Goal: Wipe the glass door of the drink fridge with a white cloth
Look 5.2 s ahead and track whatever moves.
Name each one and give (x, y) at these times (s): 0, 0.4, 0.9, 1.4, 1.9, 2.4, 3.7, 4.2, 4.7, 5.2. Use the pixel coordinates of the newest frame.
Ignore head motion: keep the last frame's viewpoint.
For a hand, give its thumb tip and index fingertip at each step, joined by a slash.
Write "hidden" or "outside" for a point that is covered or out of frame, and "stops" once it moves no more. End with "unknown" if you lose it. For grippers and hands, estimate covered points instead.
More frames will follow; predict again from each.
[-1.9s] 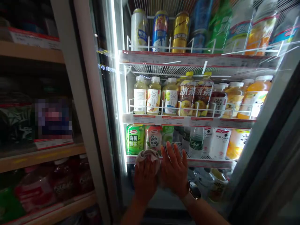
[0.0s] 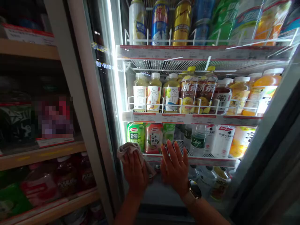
white cloth: (133, 154) (149, 155) (144, 150) (183, 140) (180, 135) (182, 172) (182, 146) (183, 150) (179, 173) (191, 137)
left hand: (141, 162)/(135, 154) (149, 168)/(153, 158) (150, 162)/(150, 152) (190, 164)/(192, 147) (162, 147)/(160, 131) (160, 150)/(159, 135) stops
right hand: (163, 159)/(162, 146) (163, 159)/(160, 146) (164, 160)/(160, 146) (191, 174)/(192, 155) (171, 150)/(175, 131) (179, 181)/(167, 174) (183, 157)/(171, 146) (184, 159)/(171, 152) (182, 179)/(167, 172) (190, 147)/(183, 134)

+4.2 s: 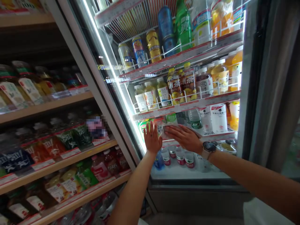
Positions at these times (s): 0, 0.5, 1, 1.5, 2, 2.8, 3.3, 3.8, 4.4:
white cloth: (174, 131) (178, 148) (176, 121) (181, 149) (174, 127) (159, 124) (153, 134) (151, 136) (150, 124)
left hand: (161, 134)/(155, 124) (161, 134)/(156, 125) (161, 135)/(156, 125) (161, 134)/(155, 125) (161, 134)/(156, 125) (146, 135)/(139, 125) (142, 136)/(134, 127) stops
right hand: (178, 137)/(165, 133) (183, 152)/(169, 148) (178, 128)/(168, 120) (188, 153)/(174, 150) (177, 136)/(166, 129) (163, 132)/(151, 125) (157, 140)/(145, 138) (157, 143)/(144, 140) (154, 132)/(142, 126)

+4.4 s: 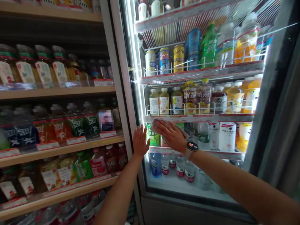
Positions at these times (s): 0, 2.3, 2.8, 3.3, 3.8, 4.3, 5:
white cloth: (162, 128) (165, 143) (161, 123) (164, 145) (163, 143) (161, 132) (164, 138)
right hand: (165, 136)/(155, 128) (169, 150)/(158, 146) (163, 132)/(154, 123) (167, 151)/(157, 143) (165, 151)/(157, 142) (161, 141)/(155, 131) (163, 147)/(156, 137)

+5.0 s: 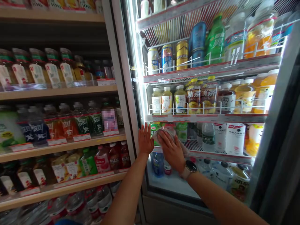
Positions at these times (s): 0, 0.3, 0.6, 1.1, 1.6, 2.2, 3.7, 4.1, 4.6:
white cloth: (165, 137) (164, 142) (166, 149) (166, 144) (166, 146) (167, 148) (164, 132) (165, 144) (163, 133)
right hand: (164, 147)/(158, 136) (163, 151)/(157, 140) (165, 156)/(159, 145) (163, 151)/(159, 140) (166, 154)/(159, 143) (164, 156)/(160, 145) (162, 143)/(156, 131) (164, 152)/(158, 141) (162, 143)/(155, 132)

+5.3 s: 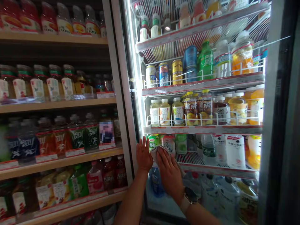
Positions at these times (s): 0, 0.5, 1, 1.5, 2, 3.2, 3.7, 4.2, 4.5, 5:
white cloth: (162, 155) (162, 155) (162, 155) (161, 155) (162, 155) (159, 141) (164, 157) (163, 141) (167, 155) (176, 140)
right hand: (163, 166)/(157, 153) (163, 165)/(157, 152) (163, 166)/(157, 152) (162, 166)/(157, 152) (162, 166)/(157, 152) (159, 151)/(155, 139) (163, 166)/(158, 155) (162, 152)/(157, 140) (166, 164)/(162, 152) (172, 152)/(172, 138)

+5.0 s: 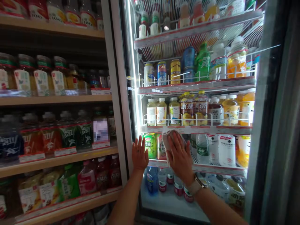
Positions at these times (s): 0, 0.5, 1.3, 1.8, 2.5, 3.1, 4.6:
white cloth: (172, 139) (175, 158) (188, 155) (188, 144) (184, 161) (182, 162) (177, 145)
left hand: (146, 149)/(144, 139) (158, 150)/(155, 139) (169, 151)/(167, 140) (169, 152)/(167, 140) (170, 152)/(167, 141) (170, 152)/(167, 141) (174, 160)/(173, 144)
right hand: (168, 151)/(168, 138) (170, 168)/(168, 155) (181, 165)/(183, 152) (182, 156)/(184, 142) (181, 171)/(180, 158) (179, 172)/(177, 159) (174, 163)/(176, 146)

